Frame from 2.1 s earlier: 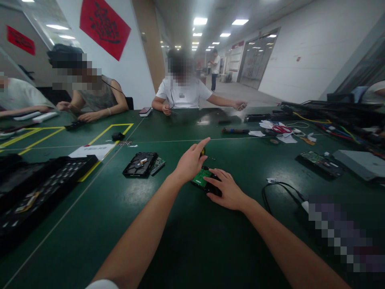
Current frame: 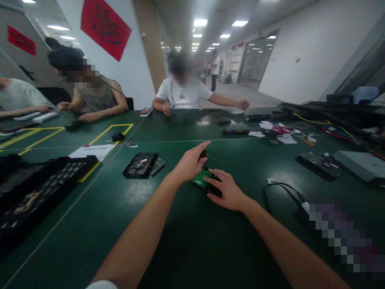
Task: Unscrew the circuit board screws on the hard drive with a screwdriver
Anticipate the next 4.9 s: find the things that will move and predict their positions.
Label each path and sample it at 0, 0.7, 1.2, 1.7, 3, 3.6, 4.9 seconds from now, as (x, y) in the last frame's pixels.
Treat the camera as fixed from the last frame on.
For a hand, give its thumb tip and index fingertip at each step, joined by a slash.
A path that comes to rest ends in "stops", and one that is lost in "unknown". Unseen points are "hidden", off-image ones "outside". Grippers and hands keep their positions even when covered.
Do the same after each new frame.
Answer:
left hand: (205, 158)/(212, 142) (210, 159)/(212, 145) (206, 151)/(210, 143) (209, 155)/(209, 150) (207, 151)/(213, 146) (213, 155)/(206, 154) (207, 149)/(211, 148)

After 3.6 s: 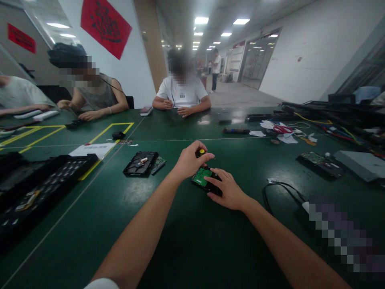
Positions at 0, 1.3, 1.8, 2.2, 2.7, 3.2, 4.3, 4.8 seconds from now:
left hand: (214, 154)/(206, 153) (208, 148)/(212, 147) (212, 152)/(212, 151) (208, 147)/(210, 150) (208, 148)/(209, 148) (208, 148)/(208, 147) (209, 149)/(204, 148) (207, 146)/(212, 148)

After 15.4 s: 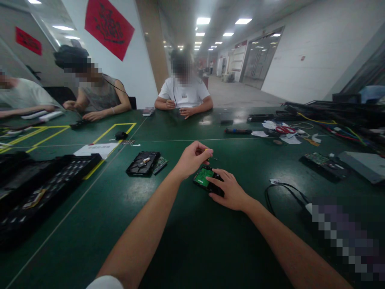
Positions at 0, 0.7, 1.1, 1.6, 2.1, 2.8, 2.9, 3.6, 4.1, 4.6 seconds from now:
black and yellow screwdriver: (205, 159) (204, 156) (203, 154) (222, 165) (228, 169) (232, 171) (234, 171) (241, 165) (236, 168) (235, 169)
hard drive with green circuit board: (209, 180) (209, 180) (209, 181) (217, 184) (212, 180) (210, 183) (212, 182) (218, 186) stops
left hand: (213, 150)/(209, 150) (212, 151)/(212, 147) (212, 149)/(210, 147) (231, 166)/(228, 159) (208, 188)/(201, 175) (230, 197)/(210, 176) (225, 197)/(213, 178) (215, 202)/(218, 182) stops
right hand: (212, 194)/(206, 178) (212, 194)/(206, 178) (211, 195)/(207, 176) (225, 174)/(225, 160) (230, 173)/(227, 168) (227, 174)/(228, 169) (229, 171)/(231, 169) (237, 168)/(247, 152) (234, 172)/(240, 157) (233, 174)/(238, 159)

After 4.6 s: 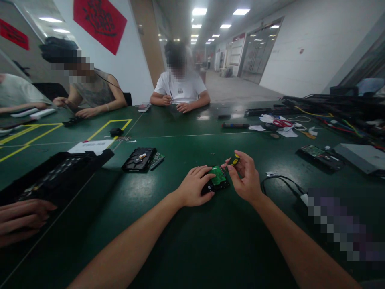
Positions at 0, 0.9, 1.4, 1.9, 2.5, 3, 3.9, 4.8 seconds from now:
right hand: (230, 168)/(234, 152) (224, 165)/(222, 150) (224, 166)/(223, 154) (226, 164)/(225, 151) (227, 165)/(225, 150) (231, 165)/(234, 148) (233, 165)/(235, 150) (236, 161)/(237, 147)

